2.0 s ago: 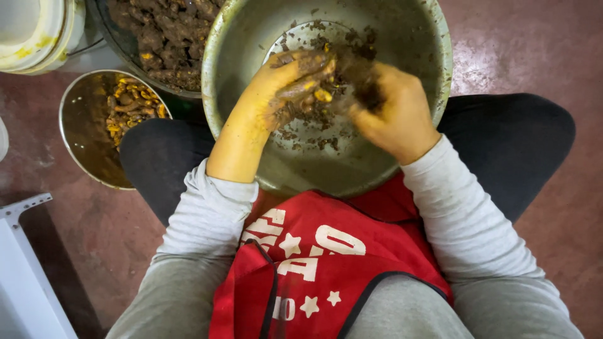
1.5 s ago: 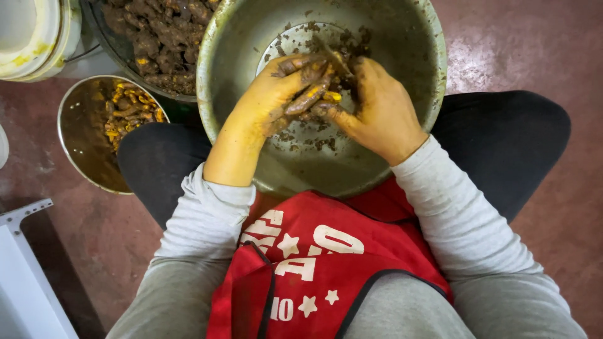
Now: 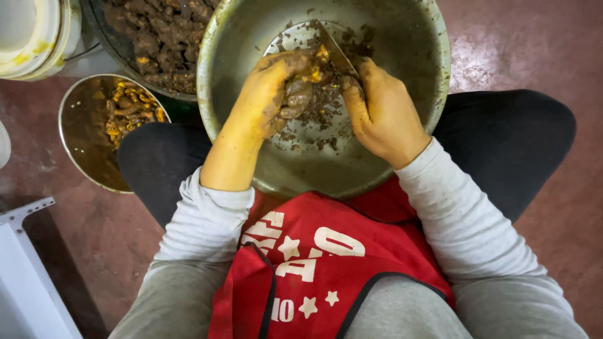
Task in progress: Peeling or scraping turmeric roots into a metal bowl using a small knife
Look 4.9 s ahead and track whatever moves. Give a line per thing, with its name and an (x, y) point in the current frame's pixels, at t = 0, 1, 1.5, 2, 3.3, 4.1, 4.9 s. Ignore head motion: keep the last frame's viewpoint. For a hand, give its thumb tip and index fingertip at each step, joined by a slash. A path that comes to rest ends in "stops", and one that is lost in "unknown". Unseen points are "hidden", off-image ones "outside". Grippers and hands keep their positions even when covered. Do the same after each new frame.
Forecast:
small knife: (351, 69) (349, 68) (345, 71) (346, 81) (353, 65) (346, 74) (344, 77)
slender turmeric root: (313, 72) (313, 44) (318, 53) (322, 69) (314, 47) (313, 70) (317, 68)
left hand: (307, 61)/(316, 63) (291, 54)/(309, 47) (308, 57)/(324, 59) (321, 87)/(314, 86) (307, 66)/(322, 48) (308, 69)/(312, 100) (314, 75)/(300, 93)
right hand: (348, 82)/(357, 90) (350, 78)/(357, 73) (341, 79)/(352, 75) (341, 95)/(354, 105) (339, 84)/(351, 73) (333, 89)/(352, 79) (332, 89)/(344, 81)

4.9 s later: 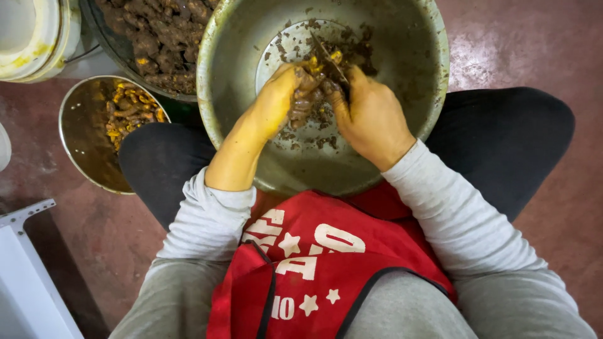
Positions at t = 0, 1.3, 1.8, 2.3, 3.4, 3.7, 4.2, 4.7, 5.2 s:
small knife: (343, 76) (320, 103) (349, 66) (314, 104) (316, 104) (309, 112) (325, 89) (312, 108) (332, 87)
slender turmeric root: (317, 68) (293, 51) (298, 56) (295, 55) (290, 63) (289, 65) (294, 64) (288, 61) (294, 67)
left hand: (313, 74)/(299, 93) (283, 42)/(313, 17) (287, 43)/(321, 20) (239, 24)/(310, 24) (236, 23)/(304, 26) (227, 26)/(304, 25) (237, 30)/(308, 20) (227, 26)/(299, 14) (243, 29)/(310, 22)
right hand: (332, 88)/(343, 81) (320, 116)/(334, 113) (340, 76)/(353, 77) (316, 121)/(328, 111) (318, 119)/(331, 111) (311, 127)/(324, 120) (324, 106)/(338, 102) (312, 125)/(326, 120) (329, 101)/(343, 100)

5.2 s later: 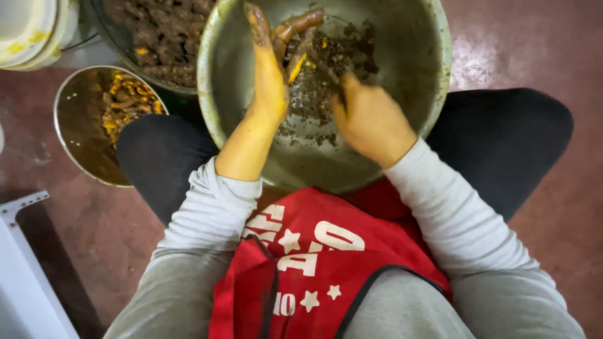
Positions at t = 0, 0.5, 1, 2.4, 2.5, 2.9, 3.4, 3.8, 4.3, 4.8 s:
small knife: (335, 83) (323, 99) (336, 92) (334, 87) (355, 70) (374, 39) (347, 69) (366, 51) (360, 55) (364, 44)
slender turmeric root: (300, 60) (301, 54) (304, 56) (308, 69) (311, 66) (312, 69) (306, 74) (315, 73) (313, 68) (317, 65)
left hand: (249, 20)/(316, 15) (262, 19)/(322, 21) (260, 18)/(322, 18) (267, 17)/(333, 32) (299, 22)/(313, 24) (307, 67)/(319, 54) (305, 59)/(318, 47) (309, 74)/(337, 43) (321, 54)/(326, 33) (315, 57)/(335, 46)
right hand: (332, 97)/(347, 96) (321, 117)/(335, 116) (331, 105)/(346, 108) (333, 101)/(346, 98) (355, 85)/(364, 77) (367, 55)/(384, 58) (347, 83)/(356, 82) (362, 64)/(377, 64) (359, 69)/(366, 70) (364, 60)/(371, 54)

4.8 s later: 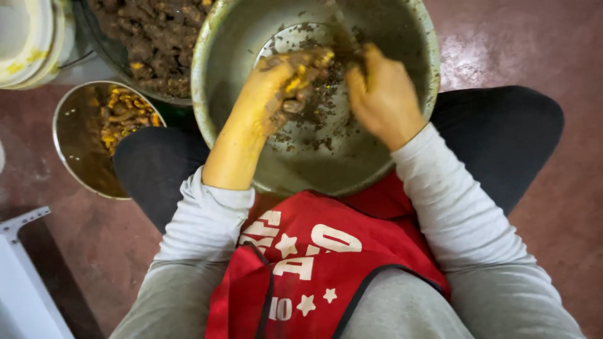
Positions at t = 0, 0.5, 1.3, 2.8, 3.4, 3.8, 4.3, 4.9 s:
small knife: (352, 52) (342, 62) (339, 76) (336, 78) (335, 81) (329, 87) (330, 94) (336, 113)
slender turmeric root: (307, 73) (299, 67) (298, 67) (282, 54) (290, 59) (288, 67) (287, 68) (73, 115)
left hand: (305, 66)/(324, 55) (288, 27)/(318, 46) (280, 29)/(326, 40) (272, 31)/(293, 14) (286, 40)/(295, 41) (292, 46)/(307, 44) (282, 50)/(291, 55) (59, 109)/(64, 105)
right hand: (352, 67)/(359, 61) (342, 75)/(347, 76) (335, 85)/(348, 84) (335, 94)/(347, 95) (334, 95)/(350, 94) (327, 104)/(344, 101) (332, 109)/(338, 117) (337, 125)/(356, 118)

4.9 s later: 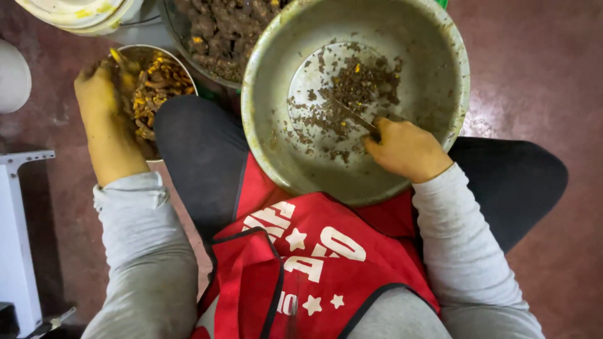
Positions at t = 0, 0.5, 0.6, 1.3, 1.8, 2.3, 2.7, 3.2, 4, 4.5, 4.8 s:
small knife: (367, 128) (366, 123) (369, 122) (392, 93) (371, 96) (378, 92) (372, 96) (354, 106) (350, 100) (349, 97) (336, 112)
thick muddy turmeric root: hidden hidden hidden (281, 20) (337, 71) (353, 82) (351, 82) (334, 67) (335, 84) (330, 79) (324, 77)
right hand: (366, 139)/(383, 137) (359, 138)/(374, 131) (360, 137)/(375, 131) (373, 107)/(386, 98) (364, 102)/(376, 107) (371, 100)/(381, 105) (366, 107)/(379, 109) (351, 117)/(366, 118) (351, 118)/(360, 115) (350, 111)/(361, 108) (335, 125)/(346, 123)

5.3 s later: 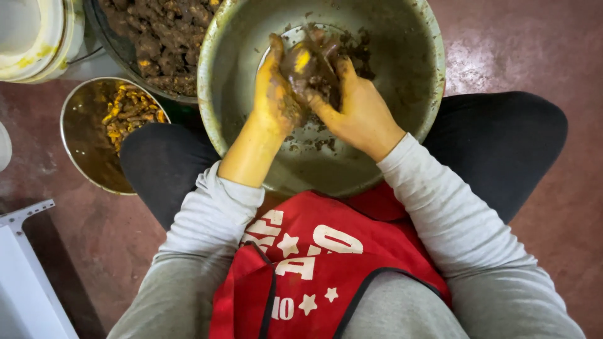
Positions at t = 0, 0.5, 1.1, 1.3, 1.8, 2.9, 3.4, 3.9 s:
small knife: (333, 72) (333, 69) (335, 71) (337, 69) (326, 79) (348, 70) (339, 82) (332, 88)
thick muddy turmeric root: (301, 64) (294, 70) (298, 73) (308, 79) (304, 84) (299, 62) (294, 62) (294, 68)
left hand: (274, 33)/(322, 38) (273, 30)/(307, 44) (287, 31)/(298, 62) (299, 42)/(314, 65) (301, 58)/(311, 66) (290, 38)/(293, 38) (280, 29)/(285, 39) (284, 41)/(304, 53)
right hand: (311, 92)/(327, 66) (324, 87)/(332, 78) (332, 78)/(327, 61) (306, 102)/(331, 66) (310, 101)/(339, 93) (331, 88)/(342, 87) (338, 93)/(354, 103) (334, 102)/(352, 105)

